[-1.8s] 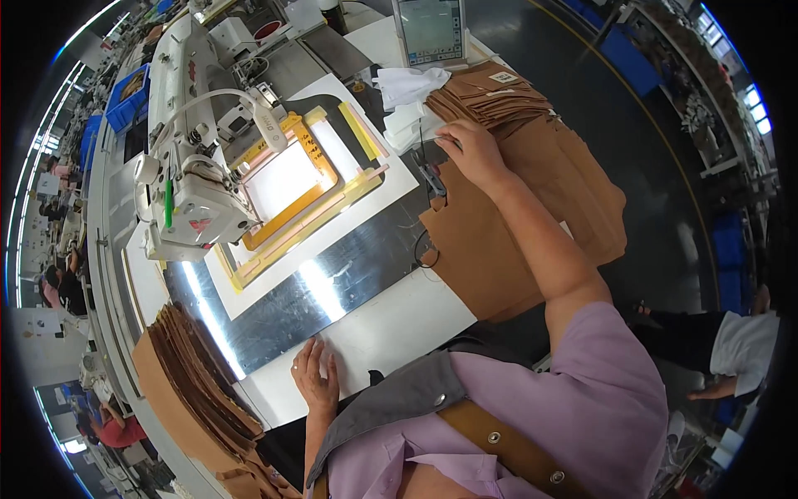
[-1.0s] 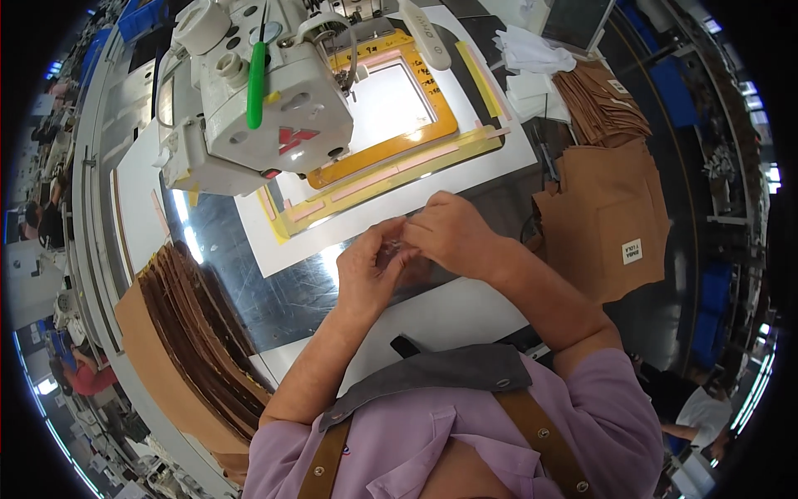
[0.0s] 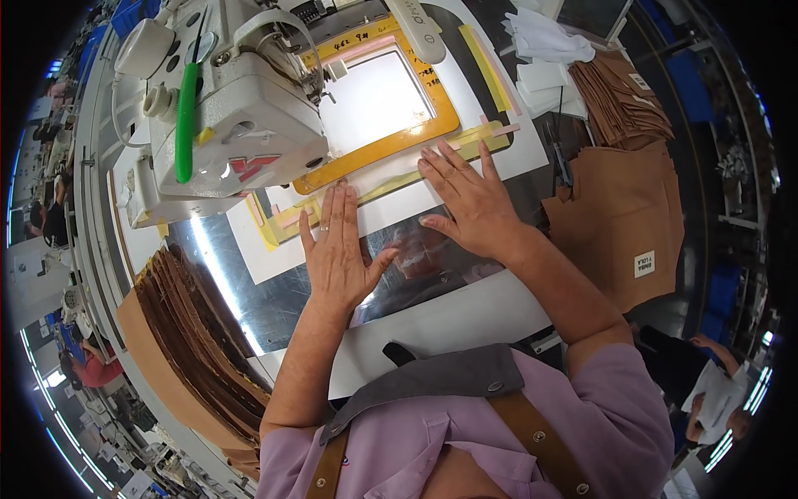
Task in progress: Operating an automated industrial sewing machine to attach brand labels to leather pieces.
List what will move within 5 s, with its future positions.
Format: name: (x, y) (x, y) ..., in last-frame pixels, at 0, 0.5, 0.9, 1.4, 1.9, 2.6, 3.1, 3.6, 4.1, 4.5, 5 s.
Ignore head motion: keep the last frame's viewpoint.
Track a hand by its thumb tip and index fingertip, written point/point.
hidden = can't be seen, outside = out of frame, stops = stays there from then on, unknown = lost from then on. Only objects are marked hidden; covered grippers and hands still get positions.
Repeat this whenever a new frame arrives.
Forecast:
brown fabric panel: (156, 372) (156, 372) (156, 372) (156, 372) (156, 372) (156, 372) (156, 372) (156, 372) (166, 384) (170, 368) (384, 315)
left hand: (400, 249)/(349, 191) (393, 218)/(341, 165) (388, 217)/(336, 167) (379, 212)/(331, 166) (369, 209)/(325, 170) (370, 212)/(336, 165) (375, 210)/(336, 165) (324, 250)/(289, 216) (175, 378)/(170, 378) (162, 372)/(165, 370) (379, 356)/(377, 340)
right hand: (423, 221)/(423, 165) (419, 194)/(428, 140) (413, 195)/(427, 139) (409, 190)/(429, 135) (409, 188)/(430, 134) unknown

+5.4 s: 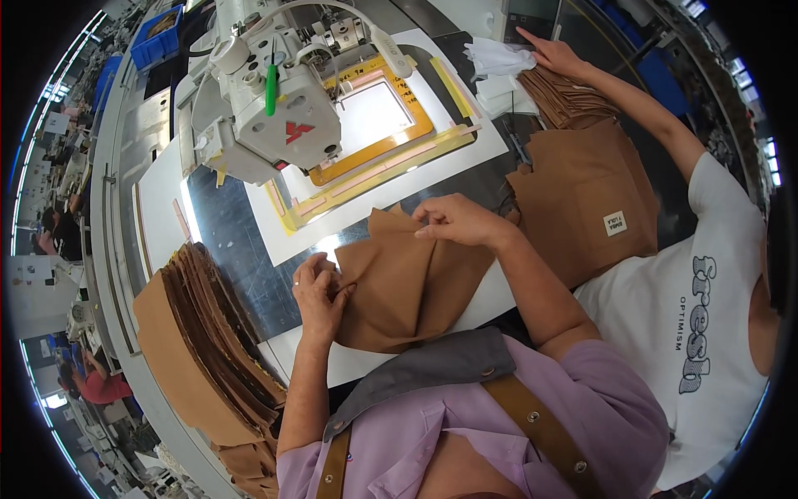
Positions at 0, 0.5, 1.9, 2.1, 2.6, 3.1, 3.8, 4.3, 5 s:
brown fabric panel: (405, 281) (390, 269) (384, 189) (385, 211) (414, 292) (411, 306) (411, 307) (376, 321) (376, 321)
left hand: (349, 289)/(331, 273) (293, 282)/(283, 270) (275, 197)/(272, 191) (298, 216)/(292, 223) (331, 312)/(326, 317) (334, 335)/(314, 325) (331, 336)/(315, 328) (300, 345)/(289, 342) (282, 342)/(253, 340)
right hand: (418, 234)/(418, 223) (424, 206)/(429, 179) (419, 96)/(429, 101) (448, 144)/(458, 148) (448, 262)/(455, 248) (408, 188)/(421, 149) (433, 199)/(446, 167) (461, 313)/(465, 285) (457, 306)/(461, 281)

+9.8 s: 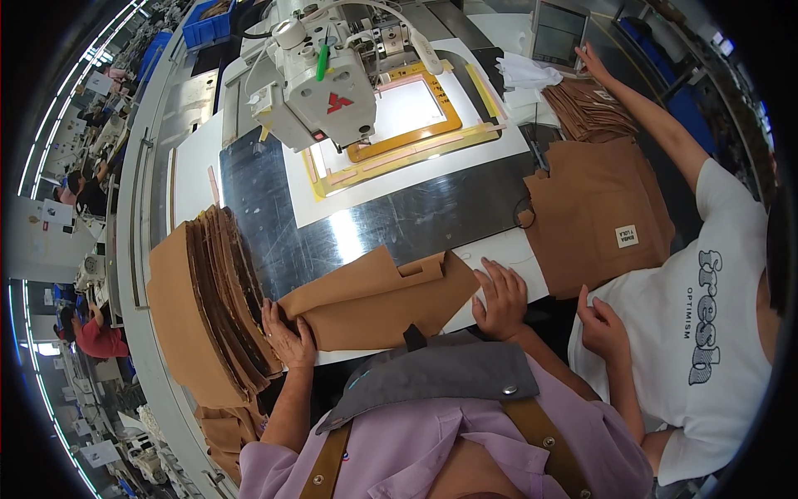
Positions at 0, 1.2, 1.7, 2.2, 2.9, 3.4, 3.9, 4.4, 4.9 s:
right hand: (476, 300)/(478, 272) (462, 290)/(467, 282) (485, 284)/(489, 266) unknown

